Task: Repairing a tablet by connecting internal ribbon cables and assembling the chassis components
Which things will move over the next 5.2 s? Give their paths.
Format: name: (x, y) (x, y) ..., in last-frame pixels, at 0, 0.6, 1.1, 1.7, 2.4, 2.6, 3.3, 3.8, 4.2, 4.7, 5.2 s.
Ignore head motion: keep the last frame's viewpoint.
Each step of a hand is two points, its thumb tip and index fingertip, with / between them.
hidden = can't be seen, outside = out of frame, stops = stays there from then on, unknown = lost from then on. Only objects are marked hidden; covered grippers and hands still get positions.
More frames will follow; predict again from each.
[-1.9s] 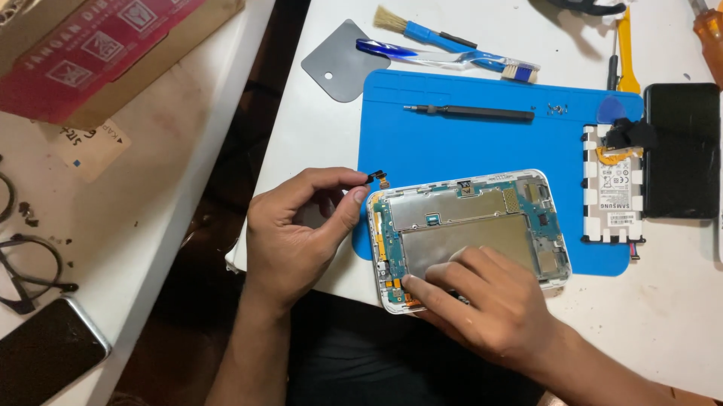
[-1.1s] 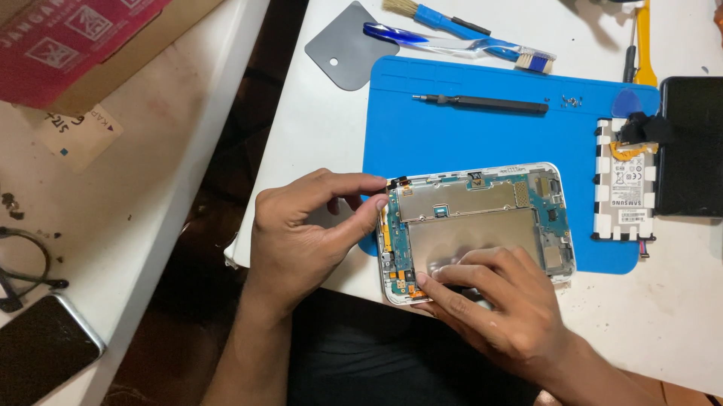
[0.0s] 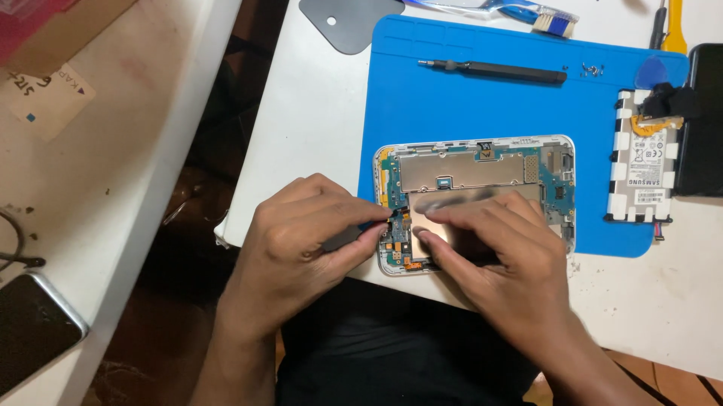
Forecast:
small black and orange ribbon cable: (401, 212) (403, 215) (404, 225) (406, 231) (403, 230) (403, 231) (418, 226) (558, 179) (637, 58) (596, 116) (591, 92)
left hand: (385, 225)/(386, 215) (386, 225)/(389, 216) (392, 232)/(392, 220) (394, 233)/(388, 229) (393, 239)/(395, 221) (384, 227)/(392, 212) (402, 225)/(411, 206) (532, 186)/(550, 172) (608, 71)/(629, 60) (574, 118)/(596, 106) (572, 108)/(600, 84)
right hand: (418, 239)/(428, 214) (412, 231)/(420, 213) (408, 231)/(419, 221) (415, 248)/(416, 212) (408, 240)/(413, 223) (412, 236)/(420, 236) (422, 230)/(432, 228) (528, 210)/(547, 204) (667, 94)/(677, 67) (566, 144)/(593, 123) outside

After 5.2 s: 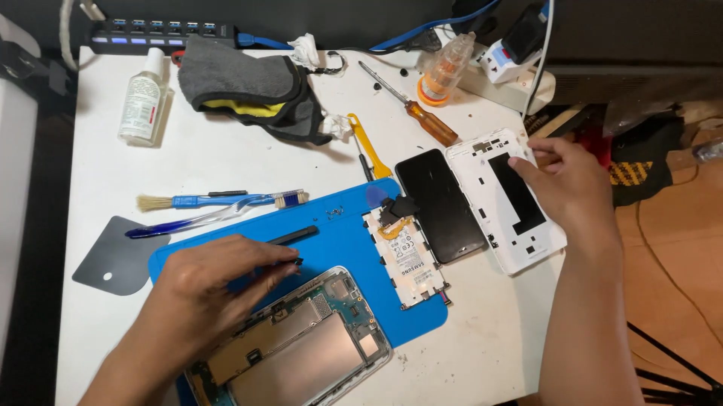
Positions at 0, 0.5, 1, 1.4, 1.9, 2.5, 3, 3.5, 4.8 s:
small black and orange ribbon cable: (298, 263) (296, 262) (299, 269) (337, 310) (385, 290) (385, 296) (388, 316) (379, 314) (373, 300)
white tablet back cover: (507, 201) (535, 198) (475, 239) (420, 315) (412, 327) (400, 331) (395, 348) (398, 347) (392, 347)
left hand: (293, 278)/(299, 257) (290, 273)/(295, 255) (284, 274)/(286, 258) (327, 322)/(315, 309) (351, 283)/(373, 277) (370, 278)/(352, 274) (365, 301)/(366, 278) (372, 314)/(370, 297) (371, 306)/(367, 272)
right hand: (511, 161)/(523, 148) (565, 155)/(556, 140) (512, 189)/(509, 165) (422, 264)/(411, 257) (405, 292)/(386, 258) (398, 314)/(386, 274) (393, 319)/(371, 306) (396, 317)/(388, 310) (390, 298)/(380, 287)

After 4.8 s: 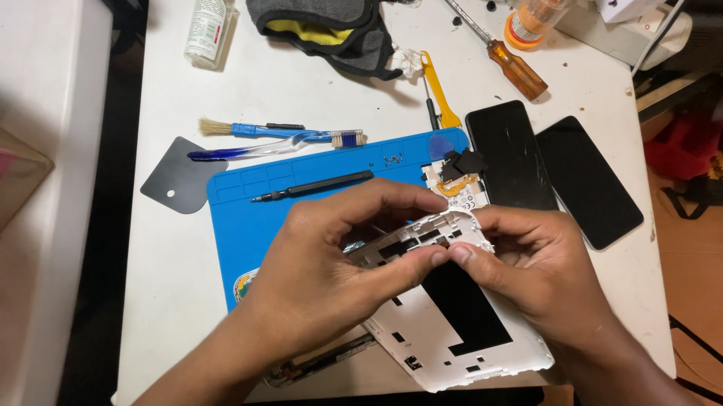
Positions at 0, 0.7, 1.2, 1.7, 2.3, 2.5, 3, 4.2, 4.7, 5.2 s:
small black and orange ribbon cable: (445, 244) (450, 247) (462, 299) (411, 223) (301, 348) (305, 350) (303, 334) hidden (186, 307) (183, 311)
white tablet back cover: (450, 302) (454, 295) (466, 324) (468, 278) (450, 240) (451, 239) (439, 249) (452, 278) (463, 282) (464, 285)
left hand: (443, 249)/(441, 213) (448, 251)/(438, 242) (450, 280)/(446, 250) (406, 212)/(411, 197) (299, 357)/(306, 342) (312, 358)/(307, 360) (310, 351)/(305, 331) (189, 308)/(190, 296) (180, 301)/(182, 283) (175, 298)/(186, 283)
right hand: (453, 251)/(442, 240) (449, 267)/(447, 249) (510, 314)/(486, 271) (526, 229)/(510, 209) (518, 186)/(497, 172) (517, 186)/(502, 160) (462, 233)/(457, 171) (466, 231)/(446, 203) (480, 233)/(465, 209) (479, 239)/(466, 218)

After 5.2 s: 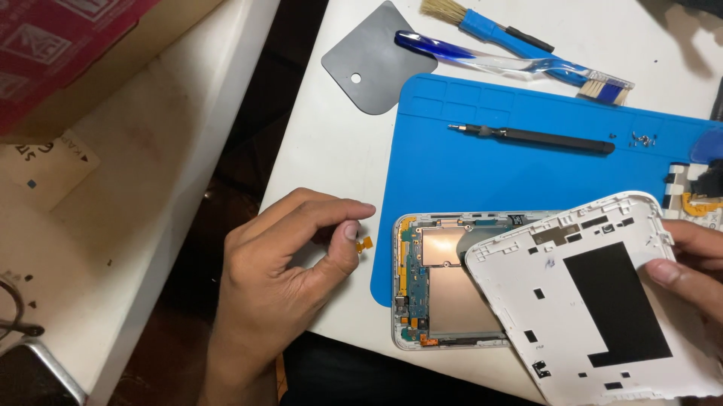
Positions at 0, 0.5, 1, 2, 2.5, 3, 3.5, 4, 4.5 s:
small black and orange ribbon cable: (363, 244) (509, 192) (719, 118) hidden hidden hidden hidden outside (406, 323)
white tablet back cover: (593, 302) (604, 295) (623, 290) (614, 286) (595, 264) (583, 282) (584, 296) (580, 293) (595, 298)
left hand: (357, 225)/(369, 209) (512, 236)/(537, 202) (722, 127)/outside (670, 112)/(686, 105) (654, 80)/(666, 61) (627, 81)/(682, 68) (462, 294)/(475, 278) outside (407, 341)/(394, 323)
right hand: (648, 265)/(629, 232) (675, 263)/(618, 221) (692, 246)/(637, 197) (679, 245)/(638, 194) (656, 224)/(675, 177) (635, 221)/(649, 183) (623, 233)/(628, 192) (622, 228)/(626, 190) (507, 372)/(494, 343)

